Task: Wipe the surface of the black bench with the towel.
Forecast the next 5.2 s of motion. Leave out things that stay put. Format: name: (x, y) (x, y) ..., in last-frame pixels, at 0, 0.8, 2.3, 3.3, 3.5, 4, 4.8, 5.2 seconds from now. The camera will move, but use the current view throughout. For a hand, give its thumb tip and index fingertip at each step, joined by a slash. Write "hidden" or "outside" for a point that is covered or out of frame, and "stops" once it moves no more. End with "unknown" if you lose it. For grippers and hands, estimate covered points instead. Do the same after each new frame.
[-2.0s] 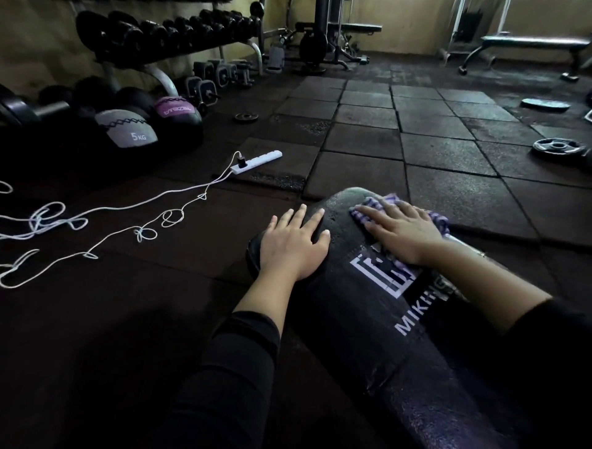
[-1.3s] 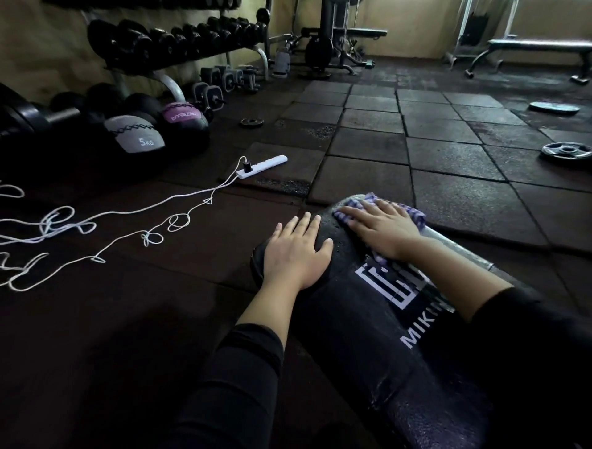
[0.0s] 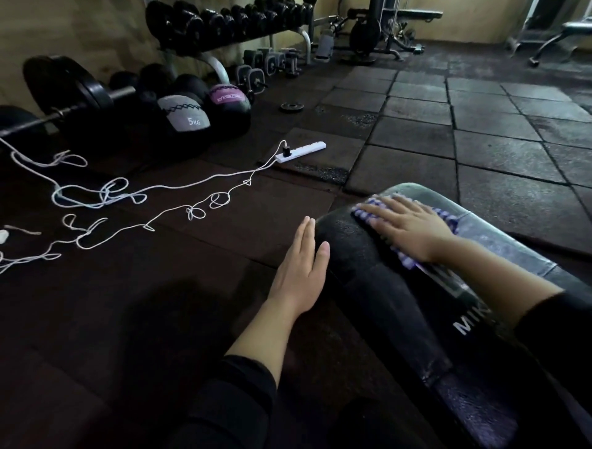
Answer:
blue and white checkered towel: (405, 227) (374, 215) (365, 224) (340, 223) (351, 247) (358, 235) (376, 244) (381, 243)
left hand: (325, 242)/(311, 217) (323, 242)/(309, 217) (376, 228)/(372, 207) (367, 221)/(355, 202) (373, 251)/(370, 225) (383, 237)/(378, 215) (363, 220)/(356, 201) (331, 232)/(322, 214)
right hand: (374, 220)/(361, 201) (329, 211)/(323, 201) (418, 234)/(411, 208) (418, 234)/(408, 210) (418, 234)/(409, 210) (418, 234)/(409, 210) (426, 223)/(422, 207) (346, 231)/(346, 208)

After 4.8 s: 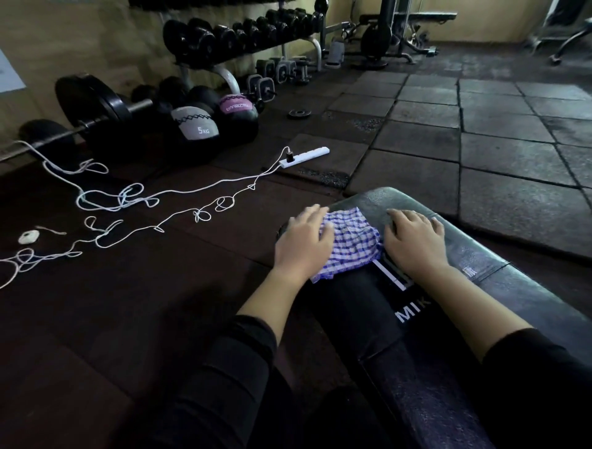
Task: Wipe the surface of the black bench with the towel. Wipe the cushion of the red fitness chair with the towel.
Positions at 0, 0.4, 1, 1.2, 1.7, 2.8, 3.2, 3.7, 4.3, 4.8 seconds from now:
blue and white checkered towel: (340, 243) (346, 242) (363, 244) (355, 240) (436, 178) outside outside outside outside outside
left hand: (327, 221)/(324, 204) (301, 231)/(296, 215) (314, 231)/(300, 214) (310, 220)/(305, 210) (244, 125)/(249, 129) outside outside outside outside outside
right hand: (388, 223)/(387, 209) (313, 231)/(317, 210) (341, 236)/(343, 229) (343, 232)/(341, 220) (342, 114)/(355, 116) outside outside outside outside outside

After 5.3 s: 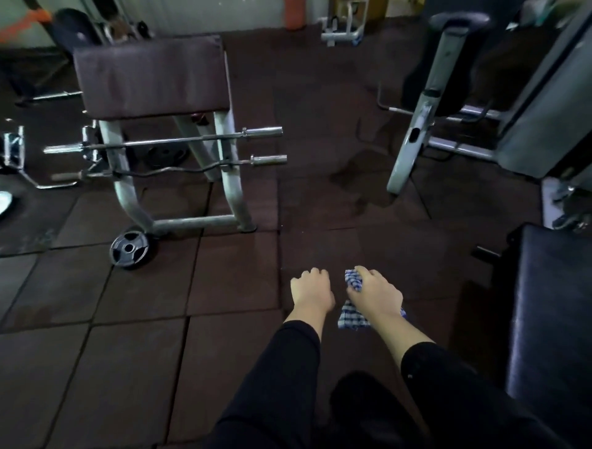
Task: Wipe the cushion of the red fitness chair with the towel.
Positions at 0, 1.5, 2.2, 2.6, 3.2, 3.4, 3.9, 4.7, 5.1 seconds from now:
blue and white checkered towel: (363, 303) (344, 81) (318, 48) (290, 32) (246, 25) (228, 27) (182, 40) (163, 72) (168, 95)
left hand: (328, 289)/(322, 275) (331, 73)/(328, 75) (305, 44)/(301, 45) (275, 32)/(271, 33) (236, 27)/(231, 29) (222, 31)/(216, 34) (178, 43)/(171, 47) (169, 71)/(168, 79) (178, 90)/(176, 97)
right hand: (352, 283)/(357, 264) (339, 73)/(339, 72) (311, 42)/(310, 42) (283, 27)/(281, 27) (238, 23)/(233, 24) (221, 26)/(216, 27) (175, 39)/(169, 42) (163, 73)/(158, 79) (176, 91)/(173, 100)

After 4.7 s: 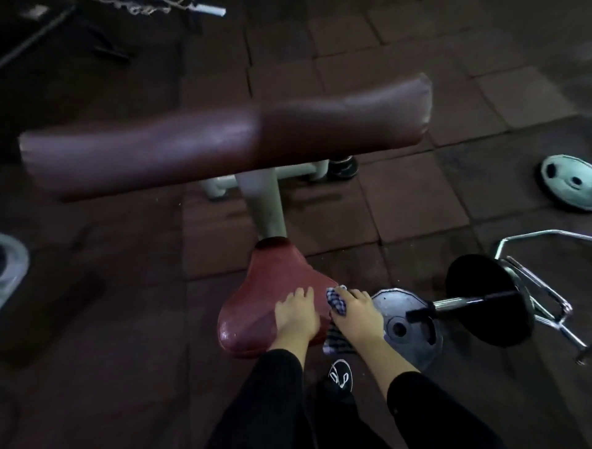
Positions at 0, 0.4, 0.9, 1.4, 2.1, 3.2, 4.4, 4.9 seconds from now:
blue and white checkered towel: (344, 322) (336, 302) (334, 301) (322, 288) (326, 289) (321, 303) (298, 279) (304, 283)
left hand: (312, 306)/(309, 282) (305, 304)/(302, 281) (298, 305)/(299, 285) (291, 304)/(288, 283) (290, 303)/(289, 282) (286, 301)/(284, 282) (265, 293)/(258, 276) (264, 294)/(258, 277)
right hand: (334, 305)/(338, 283) (319, 314)/(323, 297) (317, 305)/(318, 284) (303, 286)/(305, 271) (308, 288)/(309, 272) (303, 311)/(306, 289) (282, 285)/(282, 269) (288, 289)/(290, 271)

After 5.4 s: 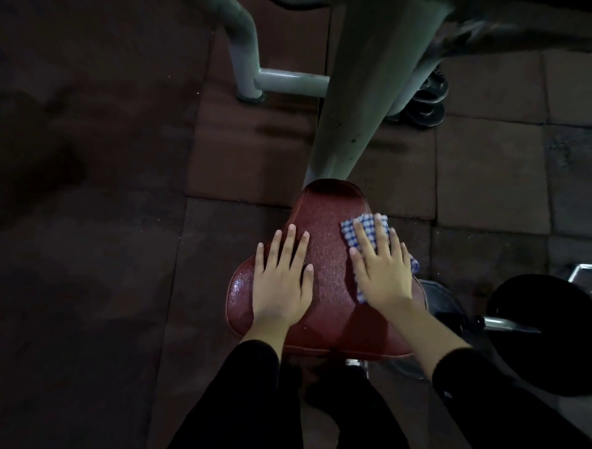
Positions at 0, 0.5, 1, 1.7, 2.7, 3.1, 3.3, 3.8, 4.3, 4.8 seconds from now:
blue and white checkered towel: (375, 252) (348, 236) (320, 223) (324, 220) (354, 219) (336, 189) (352, 222) (342, 258) (342, 316) (314, 293)
left hand: (308, 265)/(302, 235) (295, 265)/(276, 238) (288, 265)/(268, 242) (288, 263)/(268, 241) (288, 264)/(269, 243) (287, 264)/(268, 242) (287, 264)/(267, 242) (267, 288)/(255, 261) (259, 288)/(254, 262) (257, 288)/(253, 262)
right hand: (354, 250)/(360, 223) (323, 252)/(307, 229) (295, 243)/(282, 228) (300, 237)/(287, 218) (335, 223)/(330, 199) (311, 191)/(308, 178) (332, 228)/(329, 202) (316, 266)/(311, 235) (325, 334)/(306, 307) (289, 303)/(279, 273)

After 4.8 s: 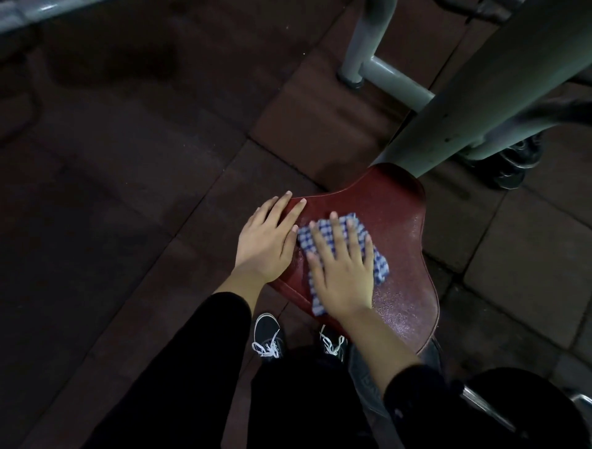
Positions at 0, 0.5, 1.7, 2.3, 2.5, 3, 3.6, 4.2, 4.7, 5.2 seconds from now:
blue and white checkered towel: (340, 256) (363, 238) (339, 212) (345, 243) (307, 223) (330, 225) (317, 247) (283, 236) (287, 222) (265, 222)
left hand: (293, 224)/(299, 202) (292, 224)/(298, 202) (270, 238)/(255, 212) (256, 245)/(250, 218) (256, 246)/(251, 220) (256, 245)/(252, 220) (264, 241)/(248, 217) (312, 245)/(299, 216) (327, 230)/(311, 203) (294, 221)/(280, 200)
right hand: (315, 252)/(317, 223) (338, 228)/(343, 200) (312, 207)/(309, 185) (319, 242)/(315, 215) (277, 217)/(277, 194) (300, 219)/(300, 193) (302, 236)/(296, 206) (334, 253)/(338, 224) (349, 253)/(349, 226) (352, 253)/(352, 226)

